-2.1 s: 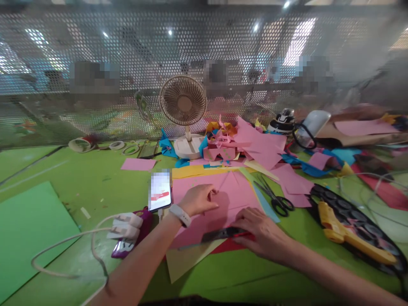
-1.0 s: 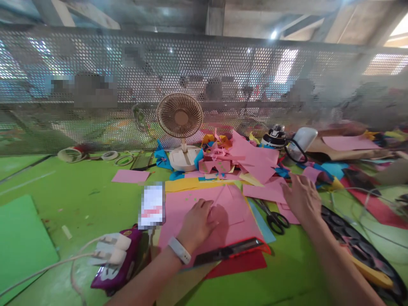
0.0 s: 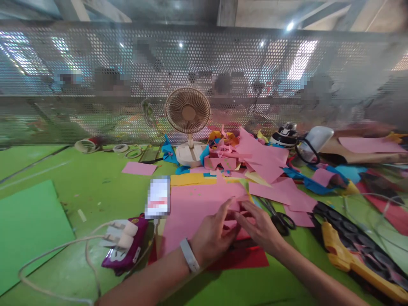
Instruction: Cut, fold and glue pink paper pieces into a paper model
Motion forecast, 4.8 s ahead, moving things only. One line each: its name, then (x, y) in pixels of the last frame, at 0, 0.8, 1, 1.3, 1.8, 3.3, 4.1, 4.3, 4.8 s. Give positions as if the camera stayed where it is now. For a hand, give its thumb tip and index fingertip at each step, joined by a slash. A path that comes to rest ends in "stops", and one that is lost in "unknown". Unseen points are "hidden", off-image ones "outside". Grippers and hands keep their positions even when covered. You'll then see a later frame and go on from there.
creased pink paper square: (229, 199) (224, 218) (222, 219) (222, 216) (224, 215) (223, 215) (227, 213) stops
left hand: (240, 230)/(235, 199) (219, 218)/(220, 220) (213, 225)/(215, 228) (217, 224)/(220, 226) (218, 221)/(217, 222) unknown
right hand: (236, 214)/(234, 212) (237, 217)/(225, 210) (234, 224)/(224, 218) (232, 224)/(229, 225) (233, 221)/(234, 223) (235, 222)/(239, 226) (241, 218)/(246, 221) (253, 216)/(258, 220) (231, 219)/(235, 193)

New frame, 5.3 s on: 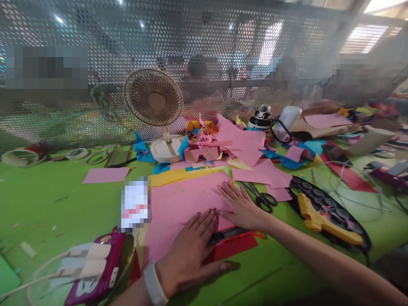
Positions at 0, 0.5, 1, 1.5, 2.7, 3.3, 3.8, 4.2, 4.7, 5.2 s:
creased pink paper square: (212, 203) (215, 202) (209, 210) (206, 210) (212, 207) (218, 208) (216, 209) stops
right hand: (220, 212)/(218, 189) (240, 207)/(229, 192) (220, 206)/(225, 212) (218, 213)/(226, 216) (217, 222)/(228, 219) (235, 218)/(246, 213) (240, 215)/(250, 213) (241, 215)/(251, 212) (244, 205)/(251, 204) (235, 214)/(238, 213)

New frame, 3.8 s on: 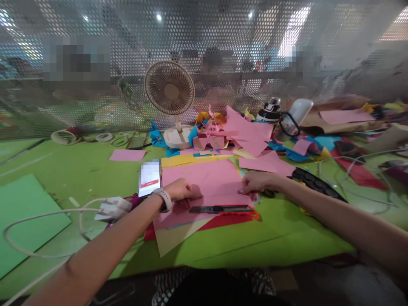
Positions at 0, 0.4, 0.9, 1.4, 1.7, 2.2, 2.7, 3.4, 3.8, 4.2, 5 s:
creased pink paper square: (217, 187) (215, 187) (214, 188) (216, 188) (215, 186) (218, 189) (217, 187) (212, 179) (211, 187) (217, 195) (218, 185)
left hand: (205, 197)/(191, 201) (194, 198)/(178, 204) (191, 193)/(176, 201) (208, 184)/(200, 192) (213, 192)/(207, 205) (207, 180)/(214, 189) (209, 182)/(214, 190) (208, 182)/(211, 183) (208, 180)/(214, 187) (216, 200)/(216, 191) (209, 194)/(215, 191)
right hand: (238, 195)/(247, 194) (239, 195)/(249, 194) (242, 185)/(249, 186) (234, 193)/(236, 193) (233, 188)/(238, 191) (233, 190)/(236, 194) (234, 192)/(221, 192) (240, 185)/(227, 183) (228, 192)/(216, 187) (234, 194)/(227, 194) (229, 193)/(230, 193)

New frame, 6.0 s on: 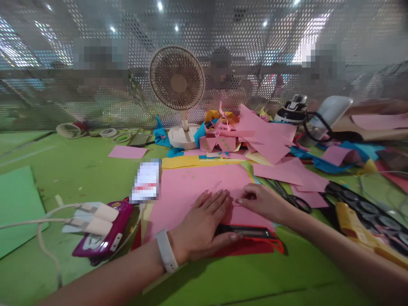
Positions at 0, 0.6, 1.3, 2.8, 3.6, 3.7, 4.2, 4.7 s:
left hand: (240, 240)/(236, 200) (240, 248)/(236, 201) (237, 246)/(234, 199) (218, 254)/(216, 204) unknown
right hand: (238, 200)/(244, 204) (246, 200)/(252, 205) (234, 236)/(231, 198) (260, 239)/(250, 204) (226, 212)/(243, 213) (239, 211)/(258, 214) (240, 205)/(258, 208) (238, 208)/(255, 210)

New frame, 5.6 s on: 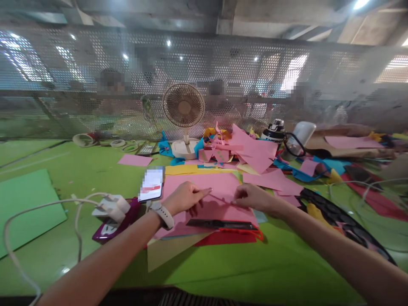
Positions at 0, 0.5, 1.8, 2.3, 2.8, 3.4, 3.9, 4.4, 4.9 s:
creased pink paper square: (220, 195) (217, 192) (215, 203) (214, 200) (214, 202) (215, 213) (217, 199) stops
left hand: (215, 191)/(204, 206) (210, 183)/(206, 191) (214, 192)/(212, 195) (214, 192)/(208, 193) (213, 190)/(209, 200) (215, 190)/(211, 199) (219, 195)/(222, 201) (222, 200)/(226, 202) (221, 199)/(227, 201)
right hand: (231, 203)/(238, 205) (235, 191)/(224, 182) (225, 217)/(214, 212) (226, 215)/(217, 209) (226, 215)/(216, 208) (226, 225)/(213, 223) (222, 208)/(220, 204) stops

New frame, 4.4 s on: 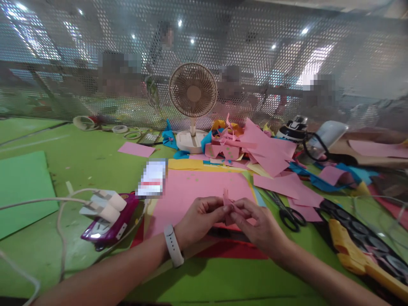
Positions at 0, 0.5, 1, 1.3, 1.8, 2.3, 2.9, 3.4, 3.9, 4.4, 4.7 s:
creased pink paper square: (228, 207) (227, 208) (227, 200) (228, 189) (230, 194) (228, 192) (222, 197) (222, 199) (221, 198) (217, 200) (222, 197)
left hand: (234, 209)/(237, 212) (232, 208)/(238, 210) (224, 197)/(231, 196) (218, 190)/(220, 188) (219, 190)/(220, 189) (218, 189)/(217, 186) (234, 208)/(234, 199) (234, 209)/(227, 194) (233, 209)/(228, 192) (233, 210)/(218, 184) (230, 210)/(225, 194)
right hand: (232, 216)/(228, 213) (233, 215)/(228, 213) (240, 208)/(235, 196) (237, 202)/(235, 194) (240, 195)/(235, 196) (246, 190)/(238, 203) (242, 197)/(238, 212) (241, 196)/(236, 214) (240, 197)/(244, 209) (237, 201)/(241, 215) (241, 197)/(244, 210)

